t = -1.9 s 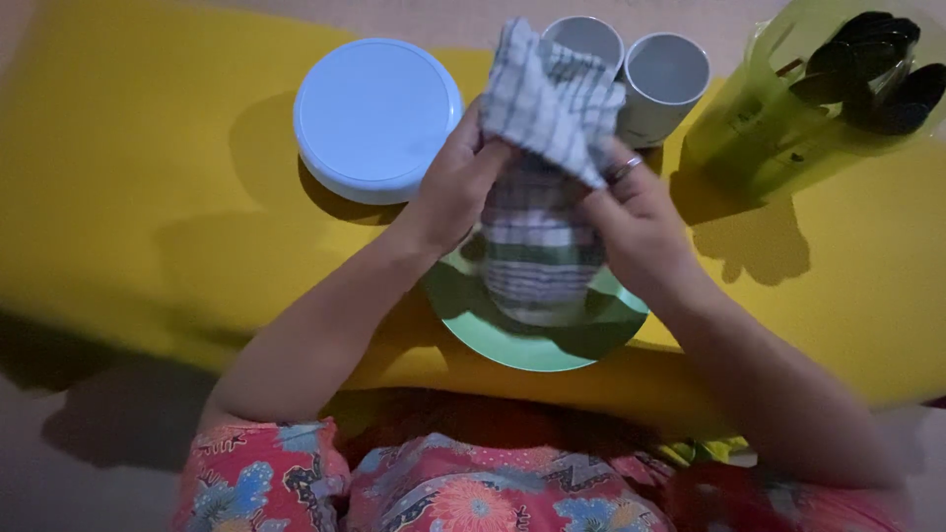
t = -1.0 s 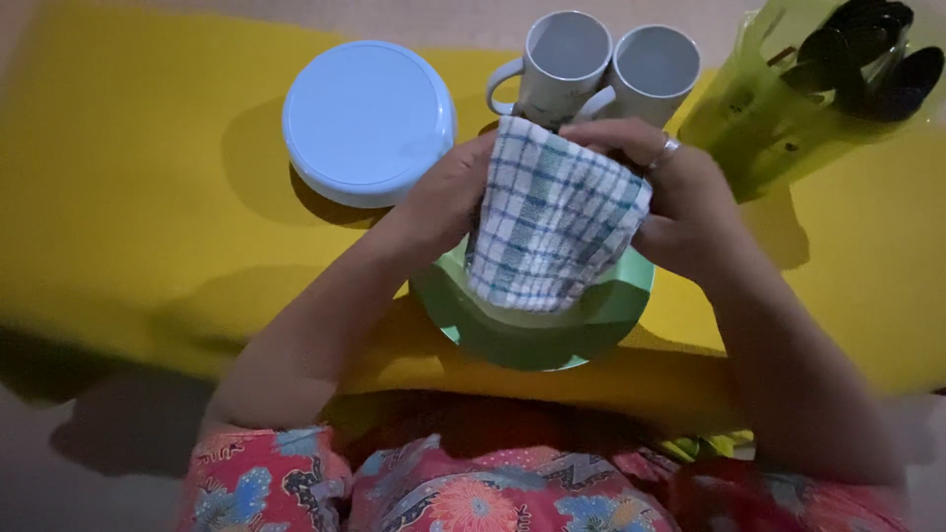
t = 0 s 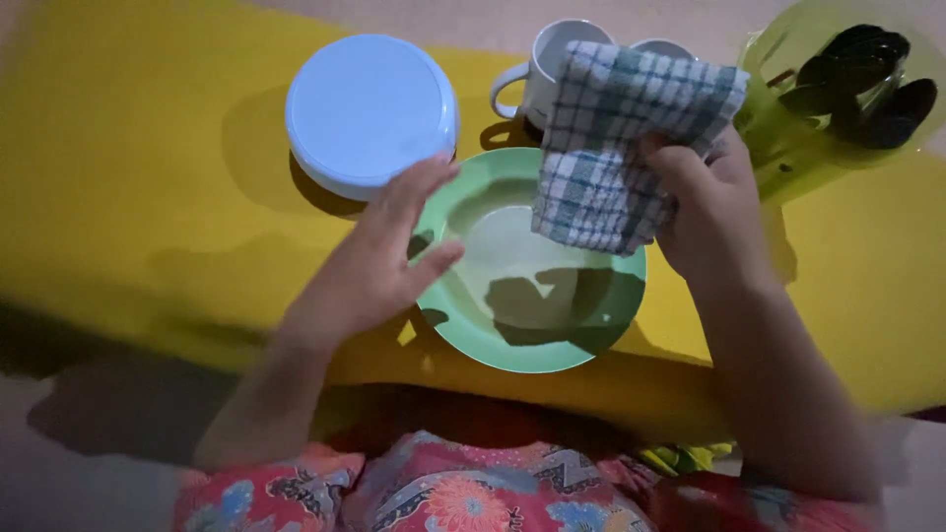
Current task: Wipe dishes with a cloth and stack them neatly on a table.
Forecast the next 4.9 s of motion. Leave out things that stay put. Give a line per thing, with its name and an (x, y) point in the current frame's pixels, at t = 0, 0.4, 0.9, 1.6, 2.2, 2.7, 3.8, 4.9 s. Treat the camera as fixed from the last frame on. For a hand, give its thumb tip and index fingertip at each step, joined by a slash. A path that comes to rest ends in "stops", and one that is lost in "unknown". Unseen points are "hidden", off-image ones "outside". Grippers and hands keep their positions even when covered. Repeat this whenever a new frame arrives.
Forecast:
checkered dish cloth: (624, 143) (608, 159) (658, 130) (637, 140) (888, 108) (541, 183) (535, 151) (540, 175)
green plastic plate: (528, 260) (528, 260) (528, 260) (555, 240) (583, 190) (624, 125) (654, 187) (565, 90)
left hand: (461, 244)/(448, 166) (462, 284)/(435, 211) (496, 227)/(465, 138) (465, 186)/(442, 135) (420, 157)/(453, 168) (464, 102)/(525, 108) (475, 148)/(553, 144) (396, 133)/(443, 115)
right hand: (660, 157)/(655, 118) (639, 170)/(634, 126) (692, 147)/(689, 100) (664, 150)/(667, 110) (733, 142)/(791, 79) (533, 264)/(505, 187) (531, 230)/(520, 143) (542, 243)/(542, 150)

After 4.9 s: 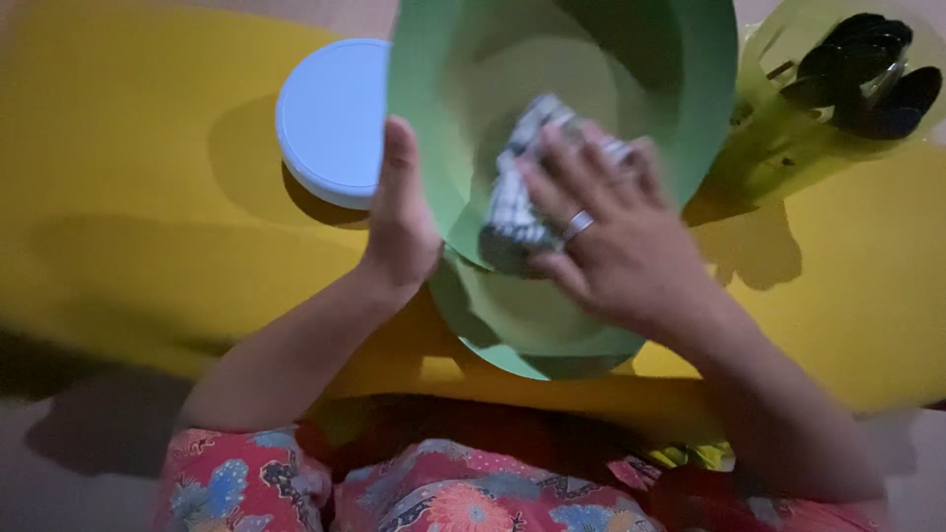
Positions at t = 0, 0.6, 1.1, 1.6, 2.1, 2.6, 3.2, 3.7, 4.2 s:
checkered dish cloth: (535, 180) (598, 128) (562, 133) (499, 249) (546, 277) (509, 270) (515, 276) (545, 213) (524, 176)
green plastic plate: (559, 96) (566, 113) (634, 199) (621, 167) (588, 131) (583, 131) (598, 144) (552, 98) (634, 211)
left hand: (389, 142)/(435, 122) (400, 138)/(433, 93) (476, 171)/(535, 155) (443, 149)/(509, 159) (410, 111)/(471, 83) (418, 122)/(450, 99) (430, 130)/(448, 109) (375, 98)/(436, 67) (470, 167)/(538, 160)
right hand: (539, 248)/(536, 155) (575, 206)/(589, 109) (556, 220)/(550, 125) (536, 298)/(473, 269) (595, 312)/(544, 307) (542, 299)/(504, 291) (542, 306)/(502, 298) (568, 261)/(528, 213) (525, 238)/(512, 154)

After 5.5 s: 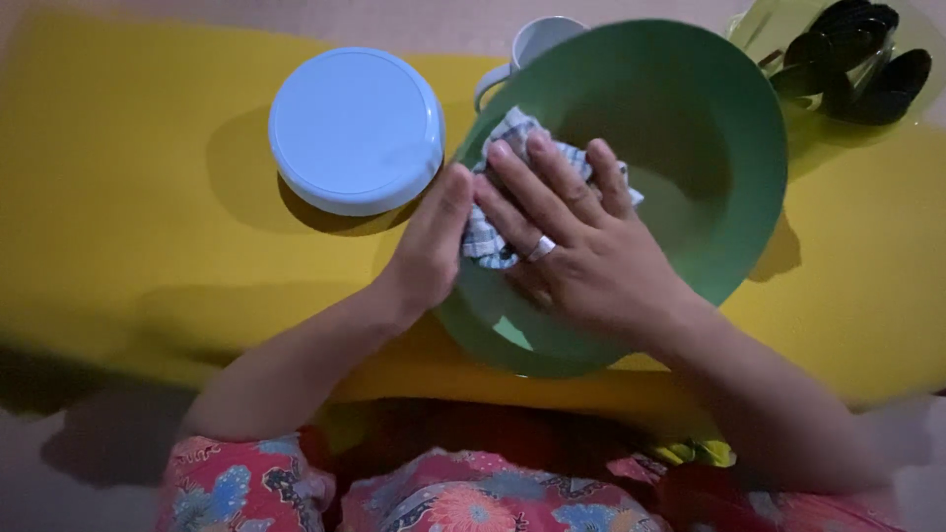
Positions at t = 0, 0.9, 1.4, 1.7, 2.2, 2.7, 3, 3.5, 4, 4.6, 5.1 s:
checkered dish cloth: (520, 180) (522, 178) (624, 106) (528, 177) (529, 228) (791, 118) (777, 94) (623, 113) (490, 191) (481, 234) (674, 114)
green plastic plate: (618, 185) (529, 96) (581, 133) (494, 71) (516, 69) (562, 83) (567, 107) (491, 85) (510, 90) (567, 115) (560, 142)
left hand: (450, 168)/(508, 153) (356, 134)/(403, 86) (425, 180)/(427, 121) (323, 118)/(366, 71) (311, 107)/(402, 87) (337, 80)/(344, 22) (343, 108)/(432, 89) (300, 100)/(367, 62) (309, 121)/(376, 84) (336, 157)/(504, 162) (373, 206)/(479, 158)
right hand: (509, 264)/(478, 189) (514, 257)/(508, 159) (595, 147)/(641, 23) (524, 249)/(526, 134) (524, 228)/(518, 202) (752, 153)/(792, 66) (791, 79)/(778, 57) (596, 160)/(658, 55) (482, 260)/(451, 207) (487, 269)/(442, 234) (626, 159)/(688, 38)

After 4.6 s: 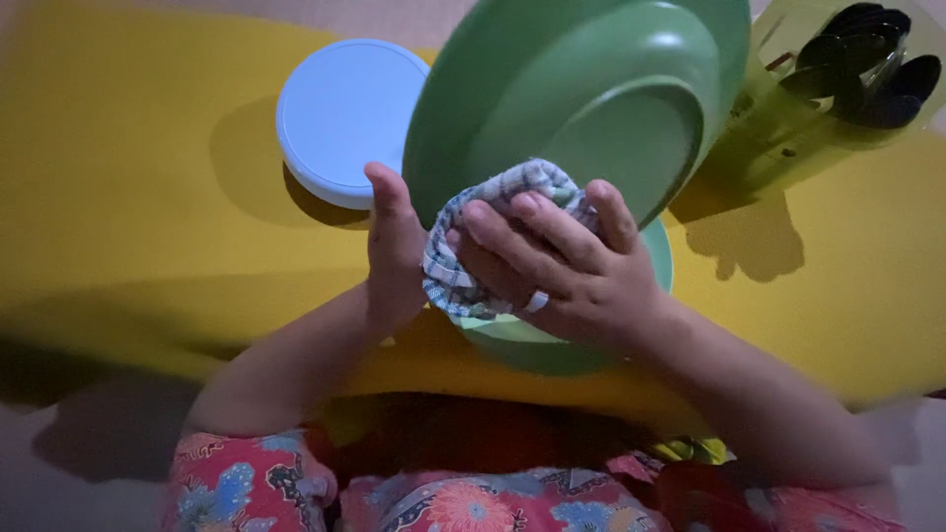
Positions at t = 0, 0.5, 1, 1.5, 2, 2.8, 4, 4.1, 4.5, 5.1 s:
checkered dish cloth: (495, 236) (698, 120) (501, 241) (526, 206) (644, 136) (497, 194) (506, 210) (509, 230) (653, 138) (499, 211)
green plastic plate: (584, 118) (578, 146) (618, 146) (617, 147) (572, 162) (514, 90) (581, 134) (603, 157) (564, 156) (551, 107)
left hand: (350, 156)/(518, 165) (391, 206)/(495, 159) (407, 214)/(499, 221) (418, 211)/(500, 198) (400, 203)/(444, 209) (299, 121)/(361, 74) (356, 122)/(468, 97) (385, 129)/(495, 130) (376, 141)/(473, 129) (336, 149)/(419, 117)
right hand: (500, 271)/(456, 236) (648, 164)/(714, 45) (510, 294)/(458, 253) (535, 260)/(511, 205) (606, 208)/(650, 96) (498, 256)/(474, 192) (508, 282)/(487, 204) (487, 320)/(454, 248) (626, 181)/(661, 73) (483, 261)/(455, 208)

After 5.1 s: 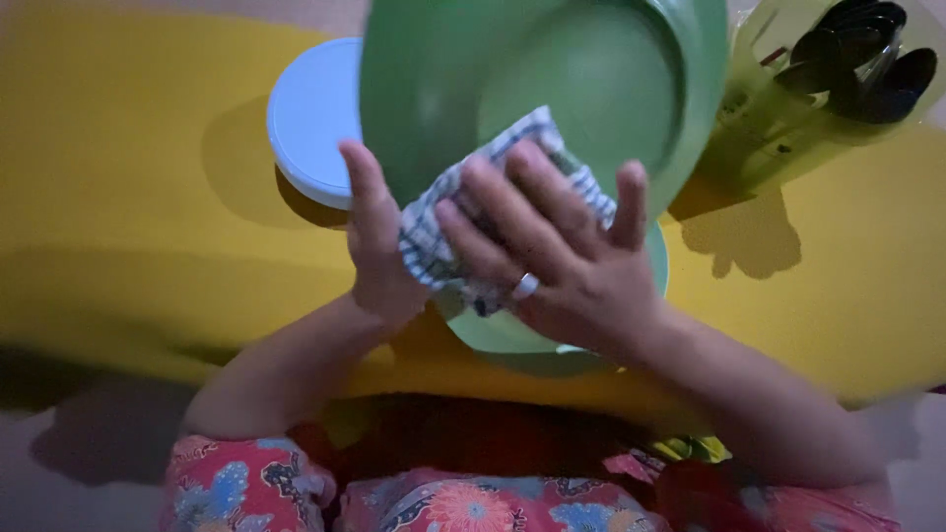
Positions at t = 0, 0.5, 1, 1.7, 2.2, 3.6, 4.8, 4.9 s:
checkered dish cloth: (491, 207) (674, 93) (577, 162) (527, 262) (522, 319) (479, 193) (539, 160) (565, 158)
green plastic plate: (544, 100) (543, 132) (305, 61) (355, 124) stops
green plastic plate: (544, 328) (544, 328) (544, 328) (544, 328) (544, 328) (569, 241) (571, 249) (568, 248)
left hand: (325, 146)/(410, 112) (362, 180)/(386, 157) (126, 3)/outside (235, 50)/(254, 62) (266, 61)/(257, 71) (459, 145)/(517, 173) (480, 169)/(520, 179) (480, 170)/(522, 180)
right hand: (476, 258)/(445, 204) (687, 131)/(715, 60) (581, 174)/(583, 119) (531, 264)/(510, 223) (532, 403)/(509, 304) (482, 266)/(454, 206) (547, 194)/(529, 154) (579, 188)/(570, 150)

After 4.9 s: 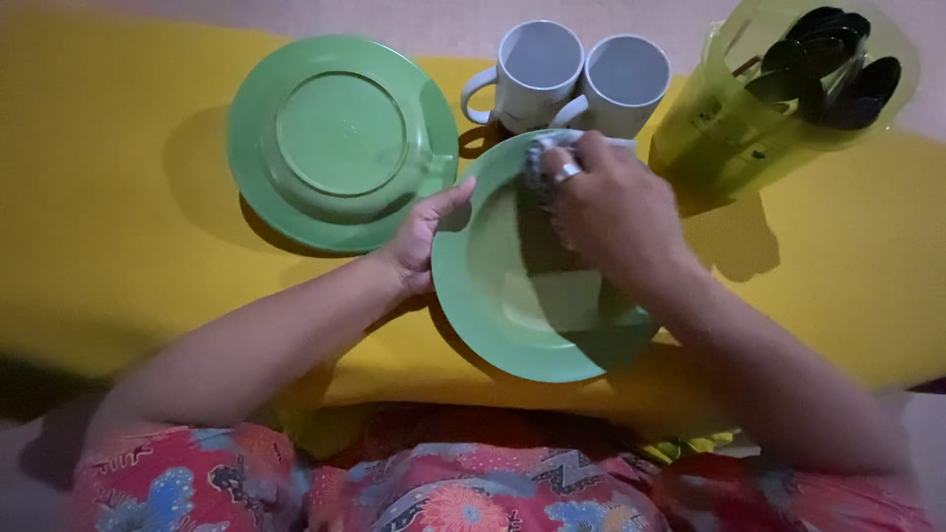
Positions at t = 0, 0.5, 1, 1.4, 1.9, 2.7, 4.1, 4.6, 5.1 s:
checkered dish cloth: (553, 166) (505, 274) (582, 290) (490, 243) (468, 257) (496, 183) (607, 202) (503, 185) (516, 317)
green plastic plate: (553, 256) (559, 255) (547, 251) (556, 248) (554, 249) (558, 249) (537, 224) (542, 221) (532, 226)
left hand: (469, 179)/(511, 188) (466, 175)/(514, 194) (461, 167)/(513, 183) (461, 167)/(517, 191) (462, 163)/(517, 191) (442, 162)/(510, 185) (438, 165)/(477, 143) stops
right hand: (567, 196)/(558, 158) (525, 303)/(494, 270) (586, 276)/(583, 265) (489, 259)/(482, 229) (476, 285)/(447, 247) (506, 235)/(472, 199) (615, 228)/(600, 203) (496, 252)/(482, 196) (519, 320)/(495, 290)

